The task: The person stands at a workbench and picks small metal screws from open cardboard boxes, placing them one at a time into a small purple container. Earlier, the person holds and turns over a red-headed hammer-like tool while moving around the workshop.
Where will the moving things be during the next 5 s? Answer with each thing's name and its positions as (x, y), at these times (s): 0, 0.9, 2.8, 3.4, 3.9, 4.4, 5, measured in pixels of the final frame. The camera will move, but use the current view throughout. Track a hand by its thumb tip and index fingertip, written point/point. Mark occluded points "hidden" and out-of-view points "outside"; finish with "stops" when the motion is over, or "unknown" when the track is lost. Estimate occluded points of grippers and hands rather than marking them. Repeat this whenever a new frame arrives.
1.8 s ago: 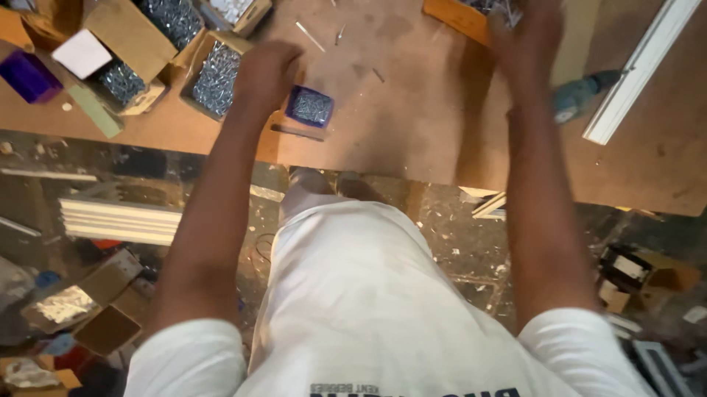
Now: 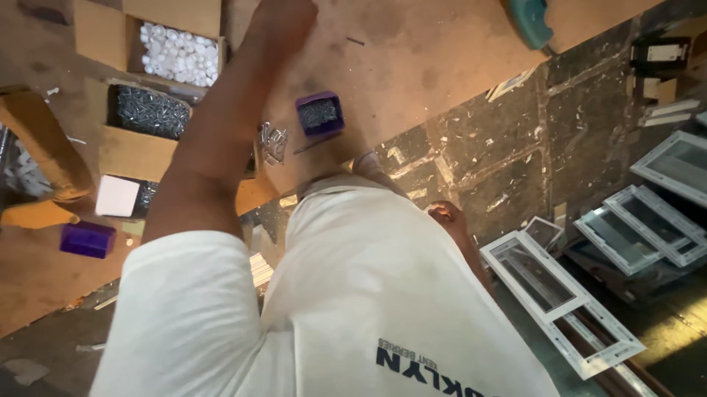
left hand: (307, 20)/(306, 18) (321, 43)/(330, 31) outside outside outside unknown
right hand: (429, 208)/(429, 199) (428, 209)/(427, 202) (445, 192)/(445, 185) (431, 207)/(435, 198) (421, 228)/(426, 220) (437, 238)/(439, 230) (421, 221)/(425, 213)

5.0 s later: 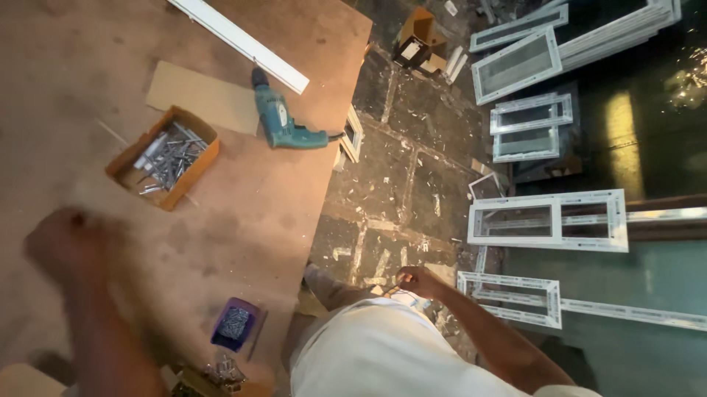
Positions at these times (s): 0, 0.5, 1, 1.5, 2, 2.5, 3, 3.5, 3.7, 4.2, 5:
small purple container: (234, 324) (234, 324) (234, 324) (234, 324) (234, 324) (234, 324) (227, 301) stops
bunch of shiny metal clips: (225, 373) (225, 373) (225, 373) (225, 373) (225, 373) (225, 373) (225, 373) (225, 373) (225, 373) (225, 369) (245, 366)
left hand: (101, 218)/(87, 215) (115, 153)/(116, 162) (138, 213)/(114, 212) (121, 195)/(106, 199) (220, 240)/(206, 234) (300, 307)/(293, 307) (321, 347)/(313, 349) (297, 345)/(287, 346) (292, 363)/(280, 363) outside (265, 342)/(250, 341)
right hand: (391, 282)/(388, 273) (394, 269)/(391, 263) (412, 268)/(406, 259) (422, 279)/(419, 273) (373, 239)/(370, 230) (274, 249)/(258, 249) (233, 278)/(226, 274) (293, 313)/(268, 311) (251, 338)/(203, 329) (232, 336)/(213, 327) (254, 322)/(244, 310)

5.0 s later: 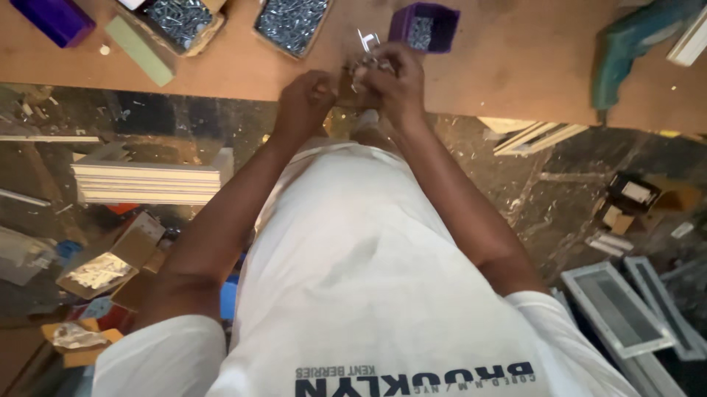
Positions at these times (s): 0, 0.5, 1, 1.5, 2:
bunch of shiny metal clips: (367, 60) outside hidden hidden hidden
long thin driver bit: (364, 72) (357, 72) (383, 75) hidden hidden
left hand: (330, 94)/(328, 77) (313, 72)/(314, 63) (326, 85)/(323, 79) (392, 34)/(392, 25) (328, 78)/(325, 70)
right hand: (364, 72)/(377, 57) outside outside (464, 63)/(466, 58) (447, 76)/(449, 70)

